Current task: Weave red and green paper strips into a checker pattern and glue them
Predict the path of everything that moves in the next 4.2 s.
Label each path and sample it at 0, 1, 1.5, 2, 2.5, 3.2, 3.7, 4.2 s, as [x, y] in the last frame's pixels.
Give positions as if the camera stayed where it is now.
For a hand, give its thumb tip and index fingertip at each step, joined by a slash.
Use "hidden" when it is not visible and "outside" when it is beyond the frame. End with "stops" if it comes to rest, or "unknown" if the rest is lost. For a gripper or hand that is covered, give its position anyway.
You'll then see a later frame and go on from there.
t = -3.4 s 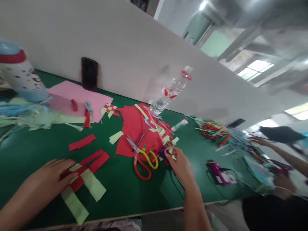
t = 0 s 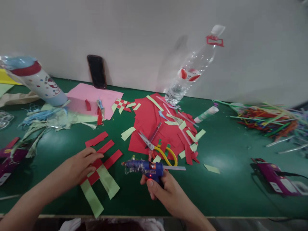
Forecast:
blue hot glue gun: [147, 169] [127, 159] [122, 155] [119, 155] [127, 147] [127, 154] [124, 154] [124, 153]
left hand: [94, 162]/[103, 157] [94, 165]/[101, 165] [96, 165]/[100, 164] [94, 163]/[100, 163] [94, 165]/[100, 160] [90, 169]/[102, 159] [95, 167]/[102, 161] [94, 164]/[102, 160]
right hand: [146, 176]/[142, 181] [123, 164]/[125, 170] [120, 160]/[123, 167] [118, 160]/[122, 166] [124, 149]/[129, 163] [124, 155]/[128, 171] [120, 157]/[126, 168] [120, 156]/[125, 169]

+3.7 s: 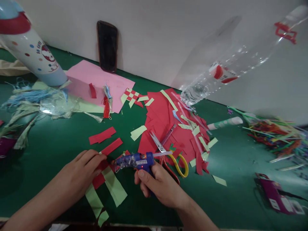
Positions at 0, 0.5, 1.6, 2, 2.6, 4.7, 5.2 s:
red and green woven paper: [102, 172] [102, 172] [102, 172] [101, 173] [102, 173] [97, 196] [104, 193]
blue hot glue gun: [138, 162] [137, 159] [131, 158] [129, 155] [131, 156] [216, 165] [224, 176]
left hand: [99, 167]/[106, 160] [99, 165]/[107, 160] [101, 168]/[106, 164] [99, 167]/[105, 164] [100, 167]/[103, 167] [81, 212]/[98, 201] [89, 196]/[96, 183]
right hand: [135, 168]/[138, 177] [134, 166]/[136, 178] [129, 165]/[133, 174] [127, 163]/[131, 173] [128, 163]/[136, 173] [212, 166]/[224, 158] [159, 207]/[156, 165]

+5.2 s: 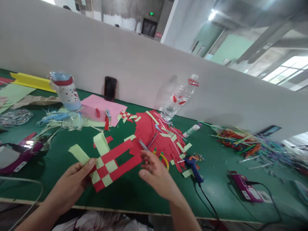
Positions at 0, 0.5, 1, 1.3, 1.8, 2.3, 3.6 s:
red and green woven paper: [106, 167] [106, 165] [108, 162] [109, 163] [108, 159] [106, 152] [98, 163]
right hand: [139, 169]/[140, 153] [115, 163]/[119, 165] [119, 160]/[121, 161] [119, 159]/[119, 160] [117, 160]/[119, 160] [132, 152]/[117, 154] [113, 164]/[117, 166]

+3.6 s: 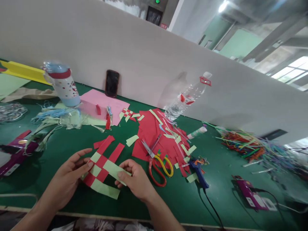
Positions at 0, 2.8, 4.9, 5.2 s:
red and green woven paper: [100, 169] [111, 171] hidden [111, 173]
scissors with red and yellow handles: [156, 161] [156, 161] [156, 165] [144, 169]
right hand: [116, 172]/[119, 170] [126, 170]/[128, 166] [147, 170]/[149, 158] [134, 167]/[140, 153]

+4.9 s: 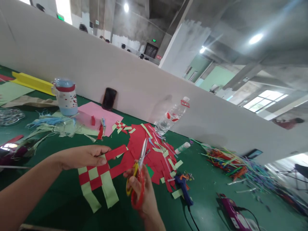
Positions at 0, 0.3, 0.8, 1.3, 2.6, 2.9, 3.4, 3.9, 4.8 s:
red and green woven paper: hidden [97, 178] [108, 161] [83, 143] [83, 152] [83, 153] [83, 153] [76, 137] [85, 143]
scissors with red and yellow handles: [139, 172] [129, 176] [137, 171] [127, 179] [118, 179] [117, 178] [117, 179] [120, 185] [116, 186]
right hand: [130, 176]/[134, 166] [119, 173]/[127, 162] [128, 162]/[137, 156] [121, 179]/[122, 166] [109, 183]/[109, 173] [110, 180]/[108, 174] [109, 180]/[109, 178] [108, 193]/[110, 179] [107, 190]/[105, 178]

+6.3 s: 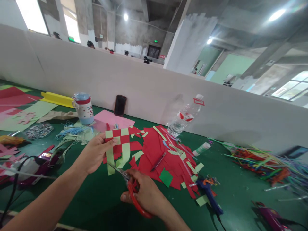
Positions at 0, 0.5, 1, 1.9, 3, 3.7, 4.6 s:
red and green woven paper: [118, 142] [120, 145] [118, 143] [121, 148] [113, 149] [119, 167] [108, 156]
scissors with red and yellow handles: [130, 185] [129, 186] [131, 190] [144, 185] [164, 175] [165, 177] [165, 177]
left hand: [123, 141]/[123, 135] [124, 139]/[125, 137] [121, 138]/[121, 134] [124, 145]/[124, 140] [117, 145]/[115, 142] [119, 155]/[121, 159] [105, 144]/[102, 148]
right hand: [122, 200]/[123, 174] [120, 204]/[123, 184] [122, 216]/[128, 193] [134, 203]/[135, 181] [166, 183]/[161, 168] [128, 170]/[131, 170] [132, 176]/[130, 172]

